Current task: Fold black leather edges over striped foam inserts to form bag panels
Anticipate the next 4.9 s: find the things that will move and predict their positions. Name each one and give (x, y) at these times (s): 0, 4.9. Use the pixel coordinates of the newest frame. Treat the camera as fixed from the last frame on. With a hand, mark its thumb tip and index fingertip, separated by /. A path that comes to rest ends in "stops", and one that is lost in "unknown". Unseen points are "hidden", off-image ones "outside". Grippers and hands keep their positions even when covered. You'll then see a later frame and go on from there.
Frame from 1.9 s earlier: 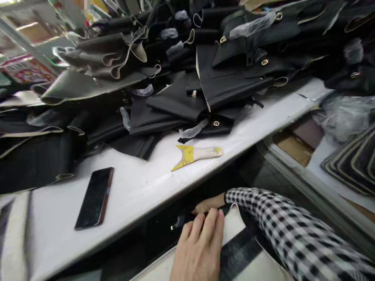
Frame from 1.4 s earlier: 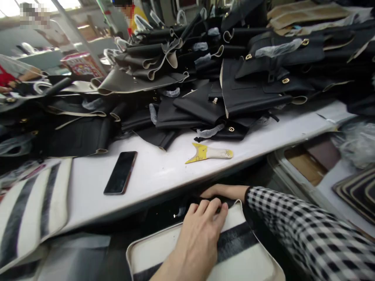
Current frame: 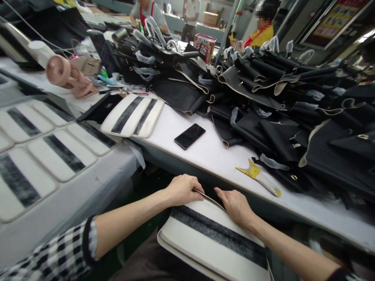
left hand: (202, 198)/(205, 195) outside

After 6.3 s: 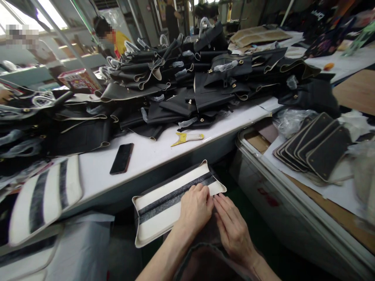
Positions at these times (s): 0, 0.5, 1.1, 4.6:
left hand: (208, 195)/(207, 201) (201, 209)/(199, 200) (193, 205)/(192, 209) (138, 219)/(145, 218)
right hand: (221, 218)/(214, 201) (214, 216)/(210, 200) (200, 217)/(196, 204) (161, 240)/(155, 229)

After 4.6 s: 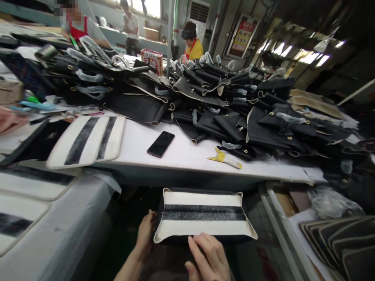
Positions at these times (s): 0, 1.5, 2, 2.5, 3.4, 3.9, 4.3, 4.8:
black leather bag with striped white insert: (204, 215) (213, 217) (213, 216) (216, 214) (214, 213) (211, 213) (209, 213) (209, 209)
yellow notched tool with taped handle: (225, 159) hidden hidden hidden (263, 255) (259, 252) (254, 249) (245, 243)
left hand: (149, 208)/(153, 210) (293, 241)/(268, 238) (286, 240)/(256, 238) (282, 246)/(256, 239) (253, 228)/(259, 231) (250, 224)/(258, 233) (248, 224)/(257, 236) (264, 209)/(265, 206)

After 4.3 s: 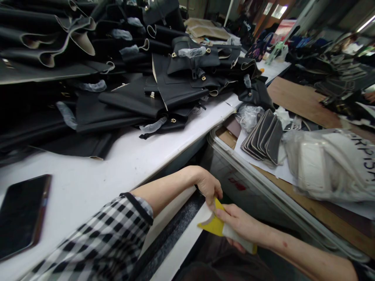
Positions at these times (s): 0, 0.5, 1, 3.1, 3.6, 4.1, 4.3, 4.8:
black leather bag with striped white insert: (170, 238) (163, 244) (164, 269) (171, 231) (170, 235) (171, 238) stops
yellow notched tool with taped handle: (225, 228) (216, 231) (215, 243) hidden hidden (201, 176) (214, 184) (197, 169)
left hand: (210, 210)/(223, 202) (215, 183)/(215, 172) (221, 201)/(211, 183) (185, 180)/(191, 186) (186, 182)/(187, 174) (188, 185)/(185, 173) (189, 186)/(182, 171) (191, 187)/(187, 172)
right hand: (214, 208)/(216, 222) (210, 208)/(208, 233) (209, 213)/(211, 254) unknown

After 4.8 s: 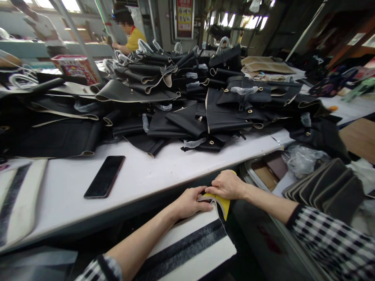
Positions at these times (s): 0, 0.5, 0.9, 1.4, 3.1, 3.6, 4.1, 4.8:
black leather bag with striped white insert: (184, 248) (185, 248) (179, 250) (174, 257) hidden hidden (155, 263) outside
yellow notched tool with taped handle: (223, 195) (223, 199) (224, 207) (222, 220) (138, 224) (112, 237) (105, 241) (110, 241)
left hand: (213, 209)/(212, 193) (212, 207)/(211, 209) (215, 208)/(208, 212) (210, 203)/(211, 205) unknown
right hand: (207, 189)/(219, 191) (206, 190)/(218, 195) (207, 195)/(215, 201) (210, 201)/(221, 215) (116, 226)/(135, 221) (76, 253)/(109, 239) (69, 272)/(105, 246) (71, 271)/(107, 246)

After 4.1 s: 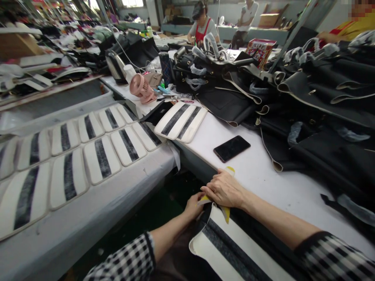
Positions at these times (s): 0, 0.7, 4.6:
black leather bag with striped white insert: (237, 254) (240, 259) outside
yellow notched tool with taped handle: (221, 195) (224, 199) (175, 262)
left hand: (205, 188)/(208, 192) (215, 212)/(207, 218) (228, 217)/(233, 212)
right hand: (203, 188)/(214, 195) (204, 189)/(216, 197) (192, 241)/(175, 243)

